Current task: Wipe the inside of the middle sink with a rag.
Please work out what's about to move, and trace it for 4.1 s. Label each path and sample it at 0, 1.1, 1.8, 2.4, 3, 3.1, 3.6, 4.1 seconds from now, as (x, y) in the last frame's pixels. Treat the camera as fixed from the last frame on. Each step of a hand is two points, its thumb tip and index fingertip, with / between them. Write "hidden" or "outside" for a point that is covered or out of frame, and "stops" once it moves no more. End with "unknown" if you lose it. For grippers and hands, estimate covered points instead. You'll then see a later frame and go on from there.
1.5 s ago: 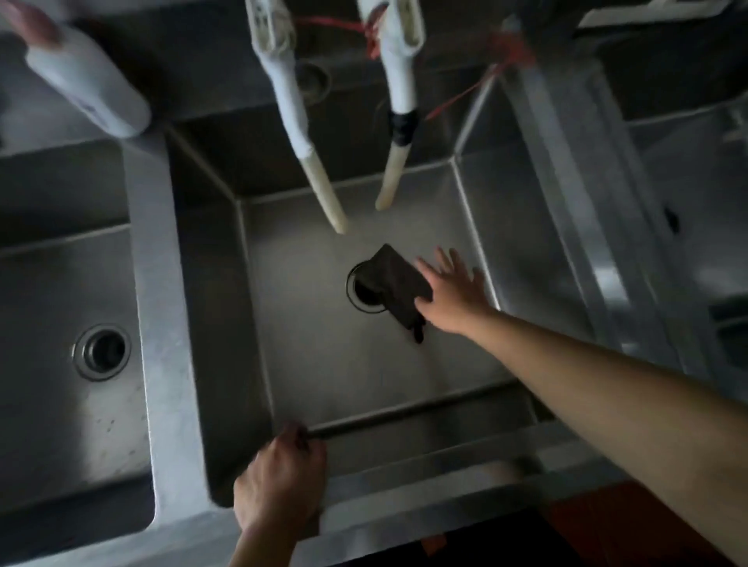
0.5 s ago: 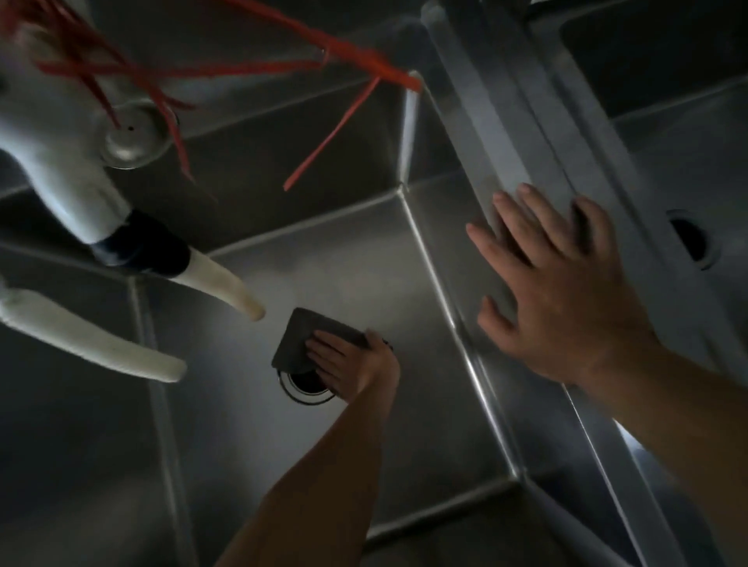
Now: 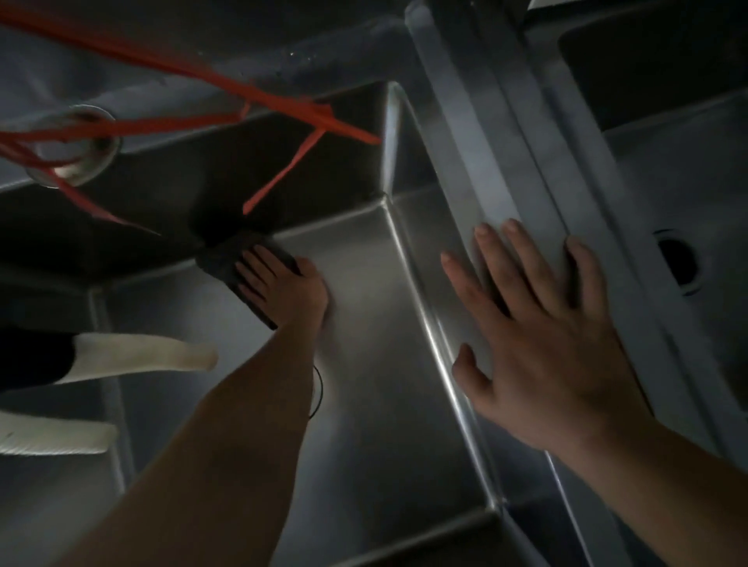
dark gray rag with a loop and tag: (249, 271) (383, 279) (318, 417) (248, 562) (311, 528) (356, 498) (226, 515) (198, 365)
left hand: (298, 262)/(257, 252) (401, 292)/(394, 254) unknown
right hand: (467, 343)/(465, 249) (461, 348)/(466, 246) outside outside outside outside outside outside

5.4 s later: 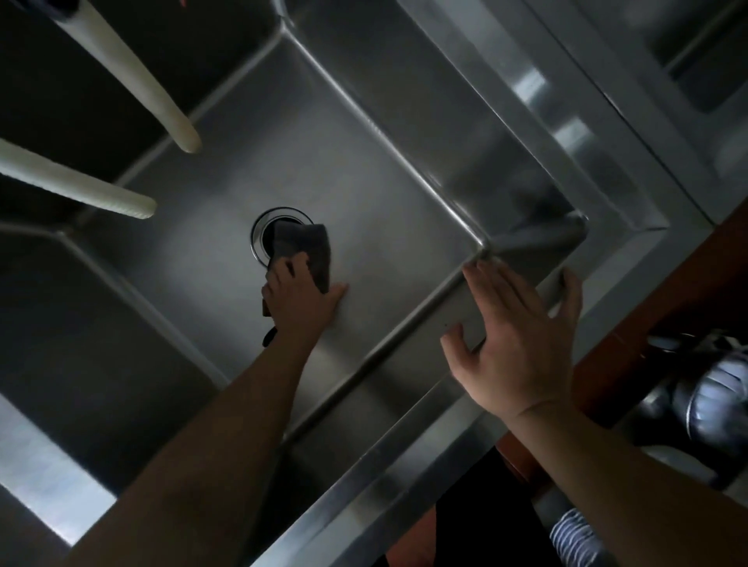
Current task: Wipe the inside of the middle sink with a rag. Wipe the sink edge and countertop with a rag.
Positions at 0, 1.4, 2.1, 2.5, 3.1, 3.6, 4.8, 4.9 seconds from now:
dark gray rag with a loop and tag: (298, 267) (580, 353) (323, 562) (375, 495) outside (326, 549) outside outside
left hand: (343, 287)/(303, 264) (561, 443)/(579, 395) outside outside outside outside (537, 356)/(475, 304) (531, 354)/(474, 305)
right hand: (458, 315)/(473, 267) (583, 366)/(551, 304) outside (402, 525)/(356, 485) outside outside/(293, 552) (440, 42)/outside outside

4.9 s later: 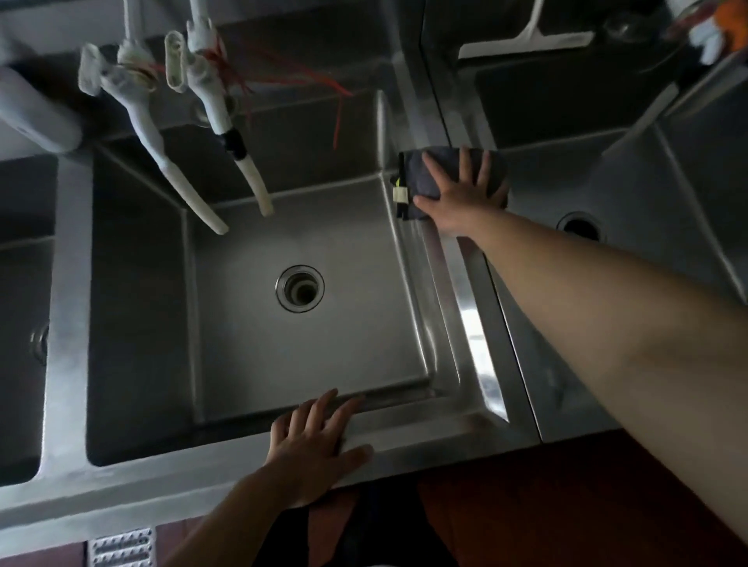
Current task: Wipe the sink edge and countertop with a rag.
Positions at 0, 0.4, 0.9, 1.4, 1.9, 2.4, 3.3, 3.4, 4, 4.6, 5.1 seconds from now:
dark gray rag with a loop and tag: (451, 182) (446, 169) (520, 400) (519, 328) (474, 157) (472, 148) (401, 527) outside outside outside (27, 343)
left hand: (368, 446)/(359, 393) (370, 447)/(360, 392) (369, 446)/(364, 398) (434, 392)/(414, 349) (452, 377)/(452, 336) (451, 379)/(442, 352) outside/(299, 501) outside/(250, 545) outside outside (20, 333)/(33, 332)
right hand: (415, 197)/(425, 156) (411, 184)/(419, 145) (487, 411)/(515, 365) (480, 345)/(501, 293) (449, 178)/(454, 136) (442, 169)/(455, 121) (405, 530)/(389, 525) (359, 563)/outside outside outside (33, 265)/(48, 215)

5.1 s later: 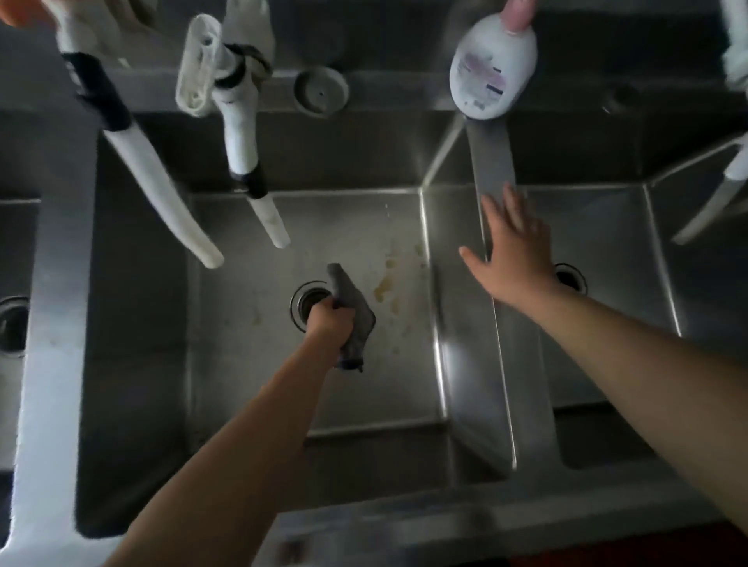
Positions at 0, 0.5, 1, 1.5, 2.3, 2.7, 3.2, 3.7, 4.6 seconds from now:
dark gray rag with a loop and tag: (351, 318) (369, 217) (393, 234) (391, 304) (374, 272) (338, 223) (392, 246) (404, 378) (402, 404)
left hand: (350, 307)/(349, 306) (393, 238)/(379, 210) (418, 257)/(419, 233) (412, 321)/(414, 294) (407, 286)/(400, 261) (375, 209)/(350, 197) (426, 262)/(423, 235) (447, 412)/(438, 380) (266, 368)/(239, 341)
right hand: (462, 246)/(487, 193) (467, 229)/(487, 180) (465, 232)/(488, 183) (466, 236)/(487, 183) (468, 234)/(488, 182) (468, 234)/(489, 184) (466, 232)/(486, 180) (459, 291)/(467, 239) (379, 441)/(381, 415)

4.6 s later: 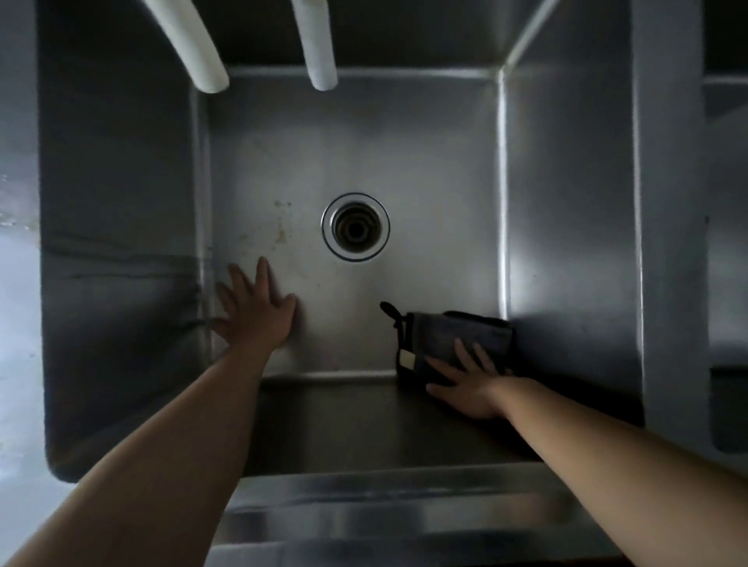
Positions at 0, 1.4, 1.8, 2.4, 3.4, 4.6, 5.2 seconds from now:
dark gray rag with a loop and tag: (456, 348) (302, 227) (250, 106) (260, 270) (257, 315) (453, 380) (387, 374)
left hand: (292, 295)/(261, 261) (80, 302)/(11, 226) (52, 292)/(16, 233) (55, 293)/(17, 232) (48, 298)/(10, 232) (229, 424)/(201, 402) (188, 456)/(204, 459)
right hand: (426, 389)/(427, 360) (301, 255)/(288, 227) (227, 133)/(228, 98) (270, 290)/(251, 269) (253, 361)/(217, 335) (437, 383)/(443, 376) (406, 378)/(388, 374)

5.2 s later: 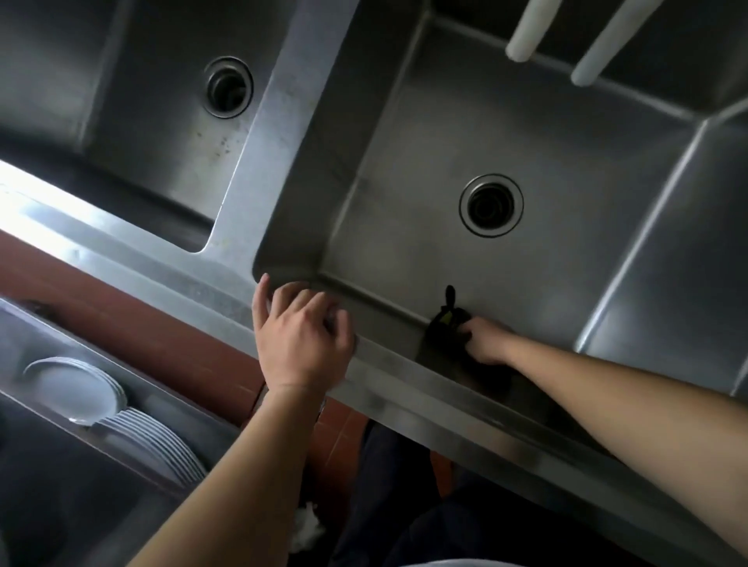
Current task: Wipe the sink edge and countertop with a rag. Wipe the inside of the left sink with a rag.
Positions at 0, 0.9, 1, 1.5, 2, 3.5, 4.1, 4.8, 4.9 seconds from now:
dark gray rag with a loop and tag: (458, 337) (394, 325) (402, 333) outside (644, 530) (232, 249) outside outside outside
left hand: (334, 308)/(336, 317) (333, 305)/(318, 263) (336, 305)/(320, 262) (353, 351)/(360, 293) (324, 369)/(325, 314) (107, 226)/(95, 176) (143, 171)/(153, 177) (144, 170)/(157, 203) (142, 166)/(158, 206)
right hand: (475, 346)/(458, 337) (398, 330)/(382, 316) (411, 341)/(395, 322) outside (602, 523)/(651, 473) (174, 241)/(207, 193) outside outside (290, 43)/outside

